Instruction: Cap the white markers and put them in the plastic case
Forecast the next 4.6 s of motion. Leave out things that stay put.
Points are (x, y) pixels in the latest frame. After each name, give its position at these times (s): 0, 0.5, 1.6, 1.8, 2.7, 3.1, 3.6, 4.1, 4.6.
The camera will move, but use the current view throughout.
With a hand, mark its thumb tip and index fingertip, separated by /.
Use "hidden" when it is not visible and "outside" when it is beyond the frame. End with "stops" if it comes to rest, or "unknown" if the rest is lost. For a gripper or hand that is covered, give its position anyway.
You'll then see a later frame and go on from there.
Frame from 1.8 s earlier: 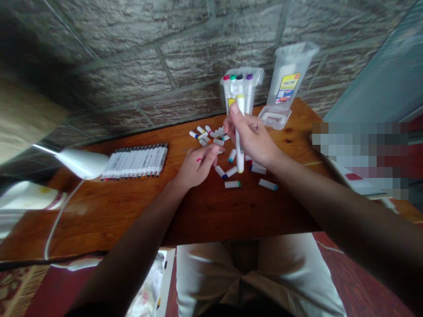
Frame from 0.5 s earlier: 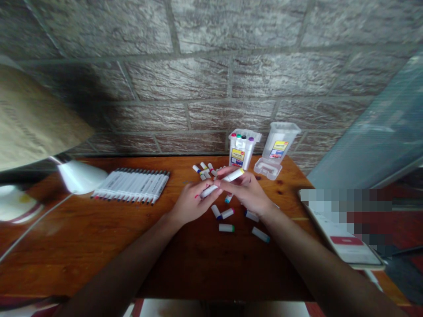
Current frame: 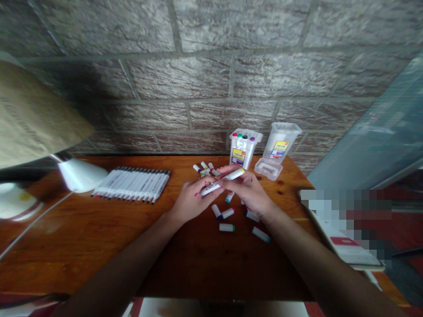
white marker with yellow cap: (222, 182) (222, 182) (221, 179) (220, 179) (279, 101) (242, 122) (239, 133) (237, 133) (234, 132)
right hand: (219, 183)/(220, 173) (220, 186)/(219, 171) (221, 183)/(221, 168) (221, 183)/(221, 168) (287, 85)/(284, 93) (245, 110)/(246, 114) (239, 128)/(235, 131) (242, 129)/(234, 128) (234, 125)/(227, 127)

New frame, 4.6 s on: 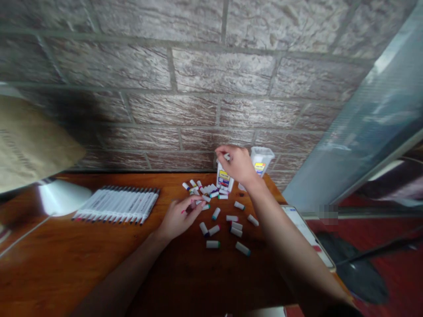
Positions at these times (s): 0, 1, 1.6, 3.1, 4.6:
uncapped white marker with grey tip: (151, 206) (151, 206) (151, 206) (172, 196) (196, 214)
left hand: (203, 205)/(204, 202) (205, 206)/(204, 203) (205, 205)/(205, 202) (180, 196)/(180, 188) (201, 200)/(203, 206)
right hand: (220, 153)/(214, 154) (224, 157)/(219, 161) (224, 157)/(218, 160) (218, 191)/(214, 192) (206, 201)/(200, 202)

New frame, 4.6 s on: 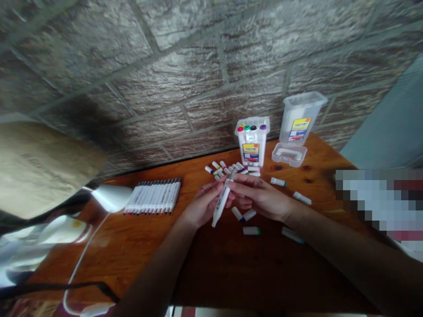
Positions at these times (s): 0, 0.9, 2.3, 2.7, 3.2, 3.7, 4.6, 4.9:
uncapped white marker with grey tip: (223, 199) (228, 205) (226, 207) (225, 207) (224, 207) (224, 207) (227, 212) (227, 208)
left hand: (224, 184)/(229, 190) (225, 192)/(229, 195) (225, 190)/(233, 194) (225, 189)/(230, 195) (224, 190)/(232, 193) (225, 191)/(234, 186) (228, 209)/(230, 205) (228, 202)/(236, 199)
right hand: (230, 185)/(224, 187) (229, 190)/(221, 190) (228, 190)/(228, 194) (229, 190)/(227, 195) (228, 199)/(217, 194) (228, 199)/(216, 193) (231, 218)/(222, 206) (228, 212)/(220, 201)

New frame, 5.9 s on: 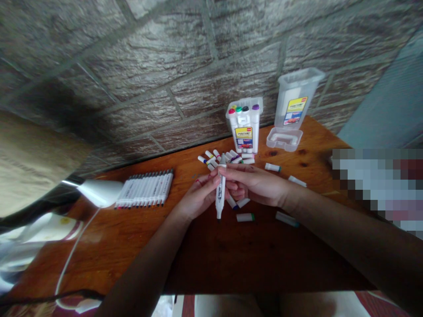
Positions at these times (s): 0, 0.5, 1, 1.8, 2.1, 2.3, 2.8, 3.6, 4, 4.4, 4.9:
uncapped white marker with grey tip: (221, 188) (224, 189) (250, 159) (234, 188) (236, 189) (235, 188) (234, 187) (228, 180) stops
left hand: (221, 179)/(233, 188) (225, 182)/(233, 184) (207, 158)/(216, 167) (238, 187)/(230, 201) (239, 189)/(231, 201) (238, 189)/(231, 200) (239, 189)/(230, 200) (227, 181)/(229, 193) (228, 187)/(229, 195) stops
right hand: (218, 169)/(222, 181) (219, 170)/(220, 181) (240, 133)/(243, 152) (216, 163)/(224, 186) (215, 166)/(225, 188) (214, 167)/(224, 188) (215, 169)/(225, 190) (218, 171)/(218, 182) (216, 174)/(218, 184) stops

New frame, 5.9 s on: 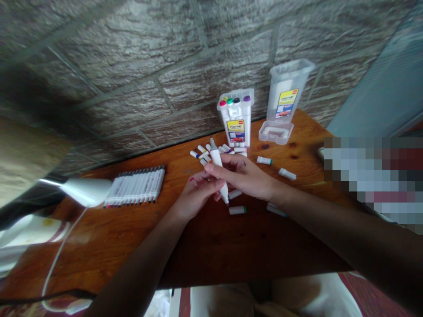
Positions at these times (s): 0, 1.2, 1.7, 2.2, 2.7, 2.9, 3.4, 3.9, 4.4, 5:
left hand: (226, 180)/(222, 183) (224, 177)/(224, 178) (222, 174)/(225, 175) (223, 176)/(225, 175) (223, 178)/(225, 179) (224, 178)/(226, 176) (230, 186)/(226, 175) (227, 189)/(225, 183) (227, 185)/(223, 184) (223, 184)/(225, 177)
right hand: (204, 167)/(206, 178) (207, 160)/(208, 173) (207, 158)/(215, 174) (207, 158)/(216, 173) (205, 161)/(209, 175) (211, 156)/(216, 173) (211, 156)/(215, 170) (206, 162)/(217, 176) (209, 158)/(209, 175) (217, 166)/(223, 170)

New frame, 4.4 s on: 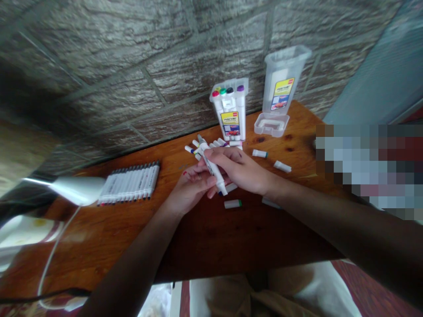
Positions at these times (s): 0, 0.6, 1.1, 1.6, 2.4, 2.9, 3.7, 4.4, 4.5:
uncapped white marker with grey tip: (213, 166) (216, 163) (218, 165) (222, 168) (220, 173) (221, 195) stops
left hand: (220, 179)/(217, 178) (216, 178)/(219, 171) (217, 179)/(221, 173) (218, 181)/(222, 171) (219, 183)/(221, 172) (223, 218)/(221, 209) (221, 221)/(225, 207) (220, 227)/(224, 207) (220, 229)/(221, 207)
right hand: (200, 152)/(202, 170) (209, 160)/(217, 164) (213, 161)/(219, 163) (216, 155)/(227, 161) (208, 149)/(219, 163) (198, 199)/(215, 205) (196, 198)/(222, 200) (198, 195)/(220, 201) (198, 194)/(218, 201)

